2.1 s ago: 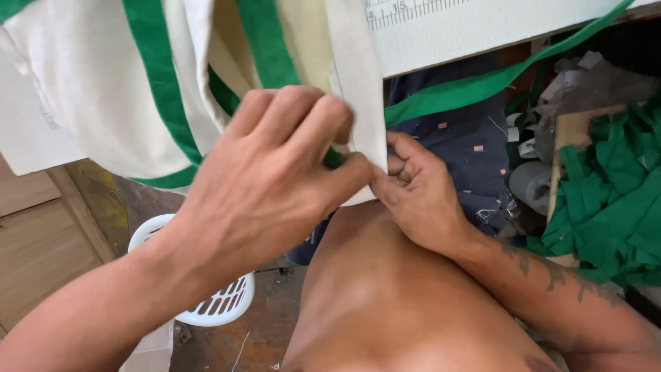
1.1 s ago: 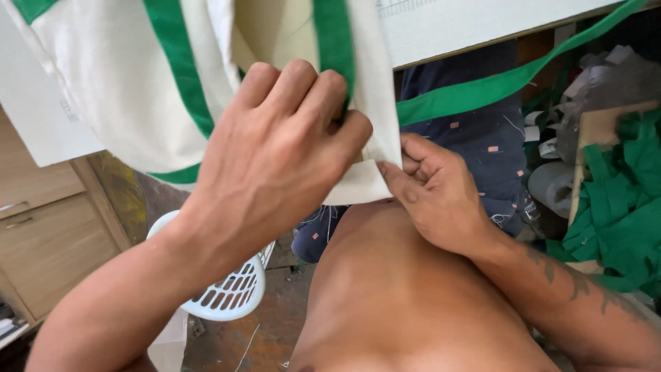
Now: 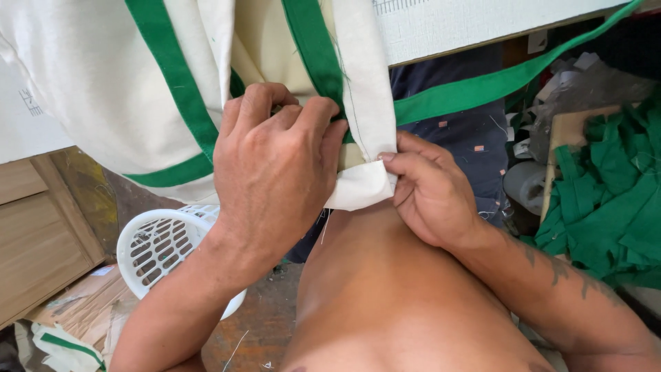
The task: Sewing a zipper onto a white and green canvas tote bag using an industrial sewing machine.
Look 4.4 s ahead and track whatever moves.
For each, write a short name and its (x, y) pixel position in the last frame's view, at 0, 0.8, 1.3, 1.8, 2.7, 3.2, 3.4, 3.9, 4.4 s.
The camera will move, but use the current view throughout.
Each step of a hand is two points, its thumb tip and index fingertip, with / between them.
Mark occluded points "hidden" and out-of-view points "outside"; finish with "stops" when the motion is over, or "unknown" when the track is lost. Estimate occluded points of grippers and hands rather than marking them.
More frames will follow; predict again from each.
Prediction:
white and green canvas tote bag: (207, 72) (187, 50) (195, 50) (163, 22) outside outside outside outside outside
left hand: (334, 121)/(320, 131) outside outside (329, 3)/outside outside outside outside outside outside
right hand: (385, 157)/(362, 136) (357, 139)/(358, 153) (358, 145)/(362, 165) outside (358, 13)/(356, 0) (362, 0)/outside (371, 34)/(363, 8) (376, 17)/outside (364, 33)/(383, 13)

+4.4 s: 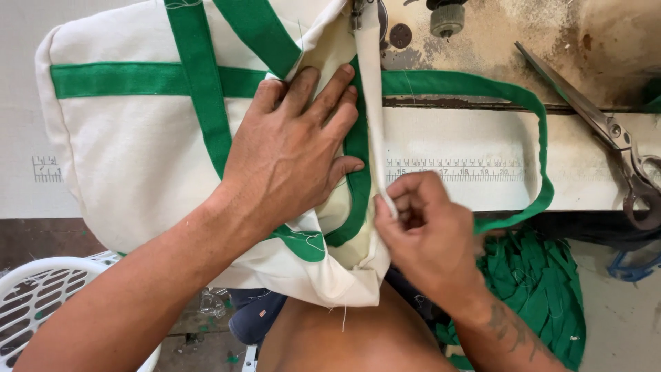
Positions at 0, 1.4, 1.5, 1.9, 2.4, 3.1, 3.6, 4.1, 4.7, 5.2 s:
white and green canvas tote bag: (219, 139) (219, 125) (220, 125) (219, 124) (214, 117) (222, 111) (217, 154) (223, 143) (222, 160) (225, 160)
left hand: (359, 164)/(350, 90) (362, 163)/(343, 79) (363, 163)/(346, 77) (360, 163)/(357, 83) (355, 137)/(348, 52) (341, 261)/(349, 154) (358, 331)/(304, 285) (332, 191)/(336, 161) (352, 222)/(349, 168) (354, 213)/(359, 170)
right hand: (377, 202)/(392, 195) (357, 150)/(362, 77) (357, 151)/(361, 77) (357, 151)/(361, 77) (354, 124)/(359, 47) (352, 107)/(364, 20) (358, 240)/(398, 209) (373, 235)/(396, 242) (372, 244)/(389, 260) (375, 256)/(385, 270)

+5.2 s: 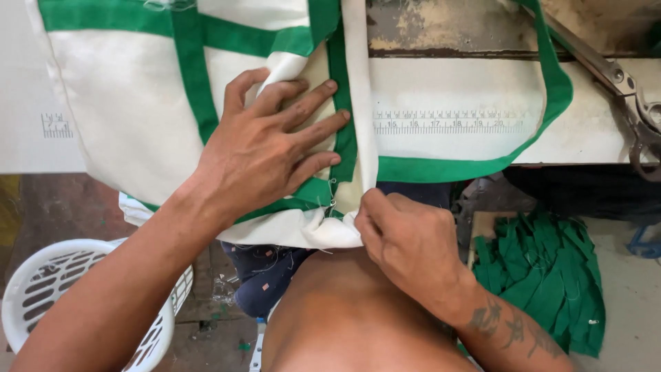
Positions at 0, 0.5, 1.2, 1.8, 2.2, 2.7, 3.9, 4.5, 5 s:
white and green canvas tote bag: (212, 103) (207, 101) (206, 90) (221, 94) (222, 87) (212, 68) (213, 93) (219, 104) (225, 91)
left hand: (340, 156)/(344, 113) (345, 115)/(353, 49) (338, 80)/(328, 13) (343, 87)/(338, 25) (341, 82)/(335, 14) (336, 52)/outside (250, 126)/(254, 76) (301, 156)/(290, 109) (291, 162)/(301, 92)
right hand: (366, 207)/(376, 219) (356, 211)/(366, 212) (344, 115)/(343, 24) (346, 113)/(346, 26) (349, 104)/(344, 18) (344, 74)/outside (334, 189)/(344, 199) (341, 183)/(362, 207) (351, 182)/(367, 204)

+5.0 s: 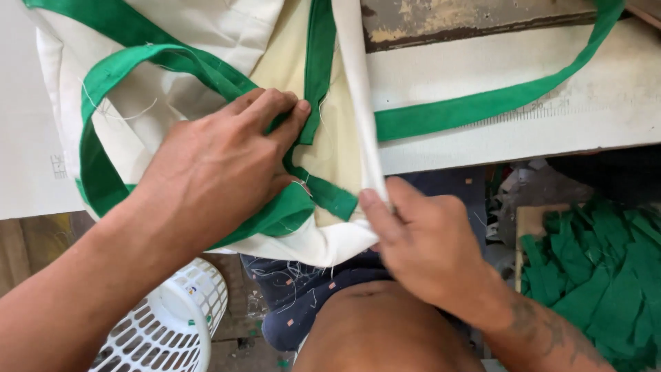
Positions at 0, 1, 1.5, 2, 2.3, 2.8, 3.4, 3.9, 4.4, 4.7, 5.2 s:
white and green canvas tote bag: (217, 114) (203, 126) (203, 130) (205, 125) (207, 131) (211, 125) (204, 127) (202, 128) (200, 123) (200, 121) (193, 106)
left hand: (296, 182)/(299, 104) (308, 149)/(309, 156) (299, 184)/(326, 135) (282, 203)/(355, 142) (313, 154)/(295, 130) (333, 156)/(332, 145) (319, 200)/(345, 156) (303, 185)/(324, 152) (324, 193)/(331, 164) (325, 140)/(337, 97) (350, 158)/(344, 98)
right hand: (366, 198)/(387, 221) (357, 191)/(398, 216) (357, 192)/(399, 220) (369, 189)/(401, 221) (370, 191)/(403, 220) (364, 193)/(389, 216) (358, 196)/(384, 216) (360, 192)/(384, 214) (357, 192)/(376, 213) (367, 197)/(376, 212) (356, 181)/(408, 176)

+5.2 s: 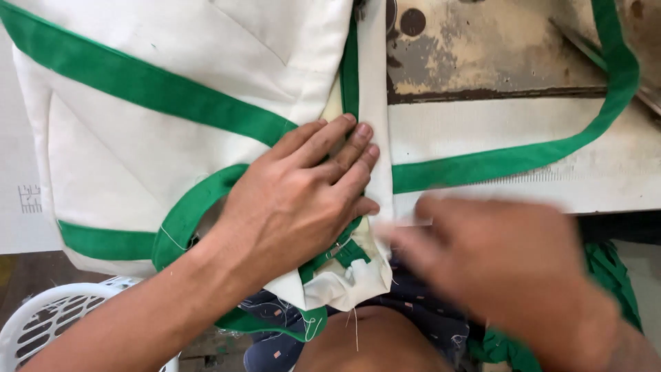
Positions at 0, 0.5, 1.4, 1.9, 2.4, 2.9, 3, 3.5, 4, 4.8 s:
white and green canvas tote bag: (212, 139) (214, 137) (219, 131) (223, 117) (187, 93) (212, 144) (221, 143) (220, 143) (224, 137) (223, 144)
left hand: (379, 205)/(376, 142) (368, 135)/(352, 84) (362, 152)/(359, 72) (356, 129)/(356, 69) (346, 167)/(350, 84) (396, 344)/(393, 276) (408, 246)/(369, 211) (375, 180)/(390, 159) (341, 182)/(340, 141) (351, 187)/(385, 152)
right hand: (379, 225)/(431, 223) (376, 166)/(367, 72) (376, 168)/(365, 77) (376, 155)/(363, 66) (371, 126)/(358, 33) (378, 285)/(357, 233) (374, 317)/(363, 270) (336, 304)/(328, 277) (376, 203)/(416, 199) (387, 195)/(418, 211)

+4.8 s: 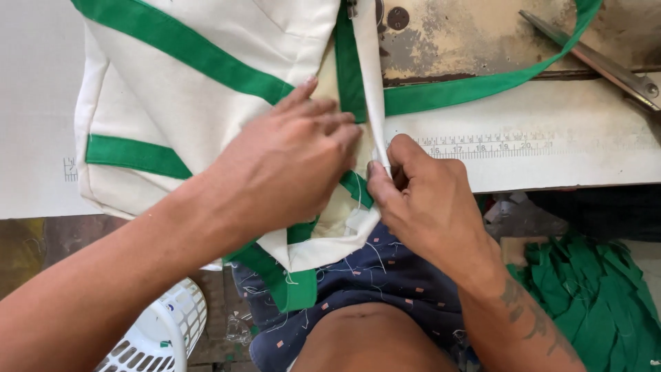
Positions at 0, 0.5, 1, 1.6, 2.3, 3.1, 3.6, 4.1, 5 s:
white and green canvas tote bag: (232, 119) (225, 120) (226, 124) (224, 120) (224, 113) (224, 109) (226, 110) (227, 110) (220, 90)
left hand: (340, 156)/(370, 127) (321, 155)/(356, 122) (346, 141)/(357, 115) (342, 142)/(353, 103) (356, 155)/(352, 103) (352, 130)/(347, 116) (358, 125)/(340, 61) (359, 123)/(349, 55) (341, 97)/(331, 82)
right hand: (374, 169)/(403, 182) (368, 172)/(387, 174) (370, 172)/(391, 174) (370, 174)/(394, 181) (372, 179)/(393, 181) (369, 147)/(357, 74) (369, 151)/(353, 66) (368, 153)/(350, 78) (366, 125)/(352, 44)

